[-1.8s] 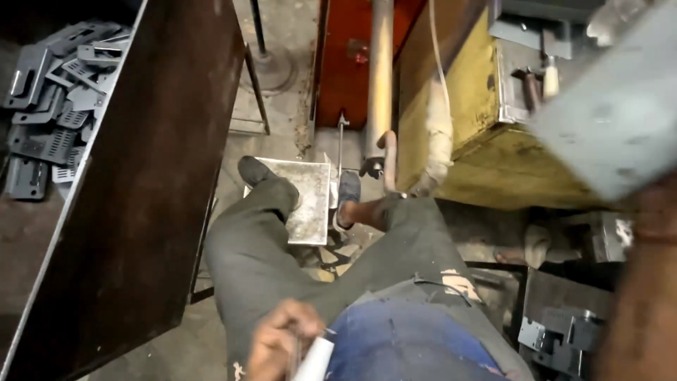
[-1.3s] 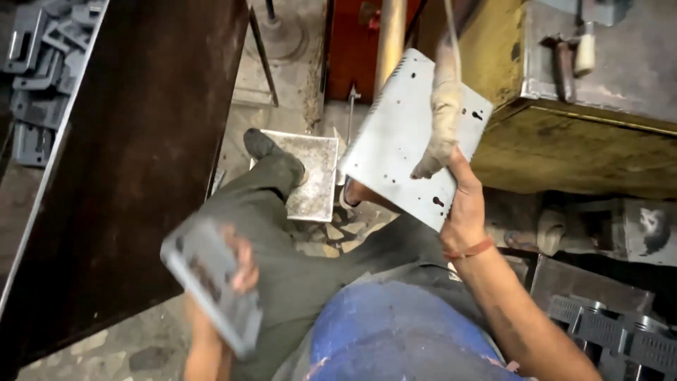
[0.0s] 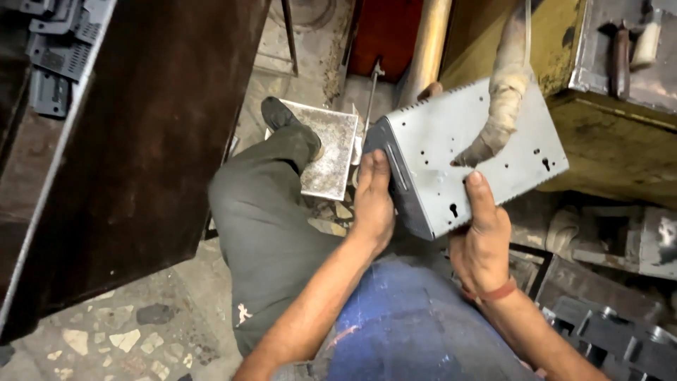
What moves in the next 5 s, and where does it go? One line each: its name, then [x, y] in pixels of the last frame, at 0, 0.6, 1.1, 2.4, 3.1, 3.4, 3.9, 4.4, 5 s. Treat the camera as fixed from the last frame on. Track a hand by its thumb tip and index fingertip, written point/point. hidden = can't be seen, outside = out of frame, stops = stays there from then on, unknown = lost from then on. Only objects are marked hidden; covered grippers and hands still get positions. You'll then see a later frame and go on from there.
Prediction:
small grey metal end plate: [398, 178] [394, 166] [392, 169] [420, 113] [423, 111] [415, 123] [473, 177] [485, 173] [472, 171]
grey vented sheet-metal casing: [473, 155] [476, 139] [480, 137] [504, 96] [507, 92] [503, 82] [494, 92] [507, 97] [503, 95]
left hand: [376, 147]/[371, 150] [378, 134]/[392, 127] [377, 139]/[392, 133] [449, 154]/[389, 72] [450, 160]/[401, 67] [437, 158]/[380, 77] [411, 166]/[417, 134] [417, 161]/[434, 143] [405, 154]/[422, 127]
right hand: [475, 168]/[462, 179] [472, 163]/[464, 171] [471, 171]/[467, 174] [505, 130]/[482, 131] [513, 135]/[496, 114] [512, 121]/[494, 109] [539, 100]/[520, 98] [550, 98]/[532, 90] [548, 95]/[529, 88]

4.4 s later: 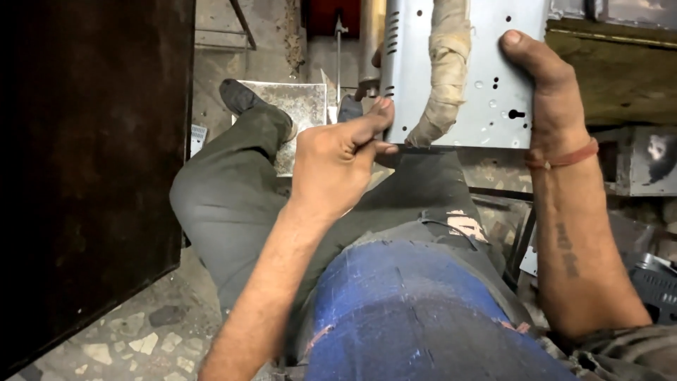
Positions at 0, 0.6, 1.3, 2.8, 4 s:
small grey metal end plate: [450, 150] [432, 152] [388, 155] [379, 139] [388, 136]
grey vented sheet-metal casing: [465, 55] [458, 54] [438, 36] [433, 124] [488, 94]
left hand: [373, 148]/[387, 126] [356, 143]/[367, 109] [341, 142]/[336, 110] [405, 133]/[388, 66] [393, 126]/[402, 79]
right hand: [517, 46]/[500, 38] [514, 43]/[495, 37] [497, 53]/[486, 48] [415, 173]/[426, 108] [445, 160]/[418, 104]

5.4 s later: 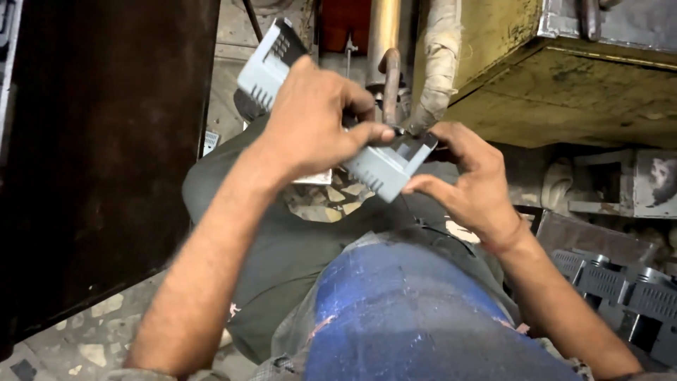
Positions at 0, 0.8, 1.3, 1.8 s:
small grey metal end plate: [417, 159] [410, 139] hidden hidden
grey vented sheet-metal casing: [328, 119] [339, 84] [338, 74] [331, 86]
left hand: [392, 136]/[370, 130] [392, 95]/[378, 85] [395, 89]/[379, 78] [389, 97]/[368, 94]
right hand: [403, 190]/[422, 137] [413, 153]/[426, 113] [431, 128]/[430, 98] [424, 133]/[430, 102]

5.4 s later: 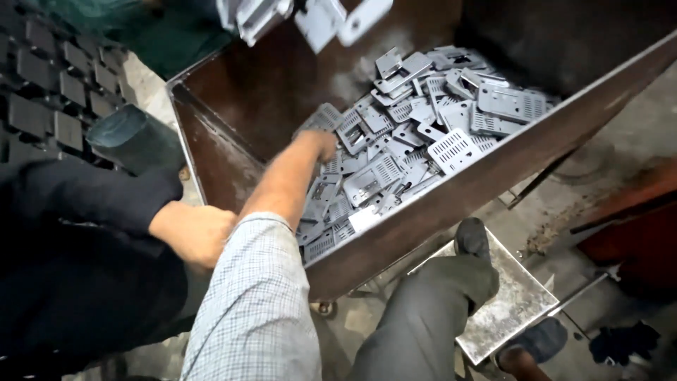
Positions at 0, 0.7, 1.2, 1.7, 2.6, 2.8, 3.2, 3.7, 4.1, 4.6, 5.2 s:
small grey metal end plate: hidden hidden [311, 165] [455, 294] [479, 336] [527, 364] outside outside outside outside outside
left hand: [322, 160]/[324, 157] [321, 185]/[318, 182] [301, 162]/[312, 156] [431, 297]/[419, 268] [492, 324]/[524, 317] [524, 315]/[554, 356] [583, 370]/[568, 358] [572, 360]/[583, 370] [596, 364]/[590, 358] outside/[611, 343] outside/[671, 340]

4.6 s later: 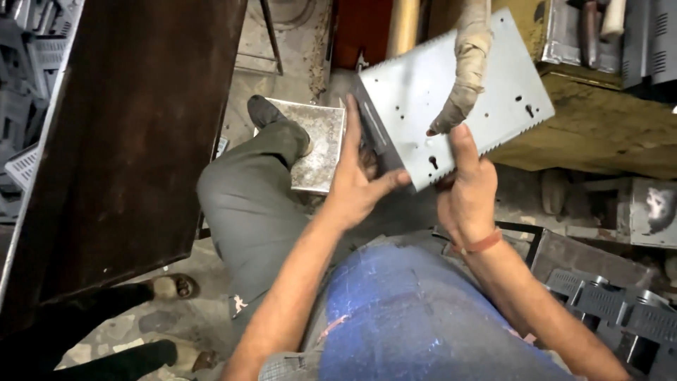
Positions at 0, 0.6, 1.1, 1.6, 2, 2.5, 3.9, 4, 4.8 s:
small grey metal end plate: [379, 132] [396, 95] [395, 95] [390, 128] [445, 164] [471, 155] [474, 152] [472, 153] [458, 163]
grey vented sheet-metal casing: [455, 97] [475, 77] [478, 71] [457, 70] [464, 78] [491, 73] [485, 74] [483, 72] [482, 84]
left hand: [418, 175]/[352, 98] [422, 136]/[378, 56] [421, 141]/[374, 53] [387, 118]/[338, 66] [385, 146]/[385, 124] [403, 146]/[415, 130] [404, 144]/[419, 120] [406, 142]/[419, 120] [404, 154]/[421, 129]
right hand: [461, 122]/[450, 134] [476, 107]/[456, 110] [476, 110]/[465, 89] [474, 98]/[462, 105] [505, 89]/[497, 89] [535, 71]/[516, 72] [530, 66]/[511, 63] [526, 66]/[509, 63] [531, 90]/[515, 82]

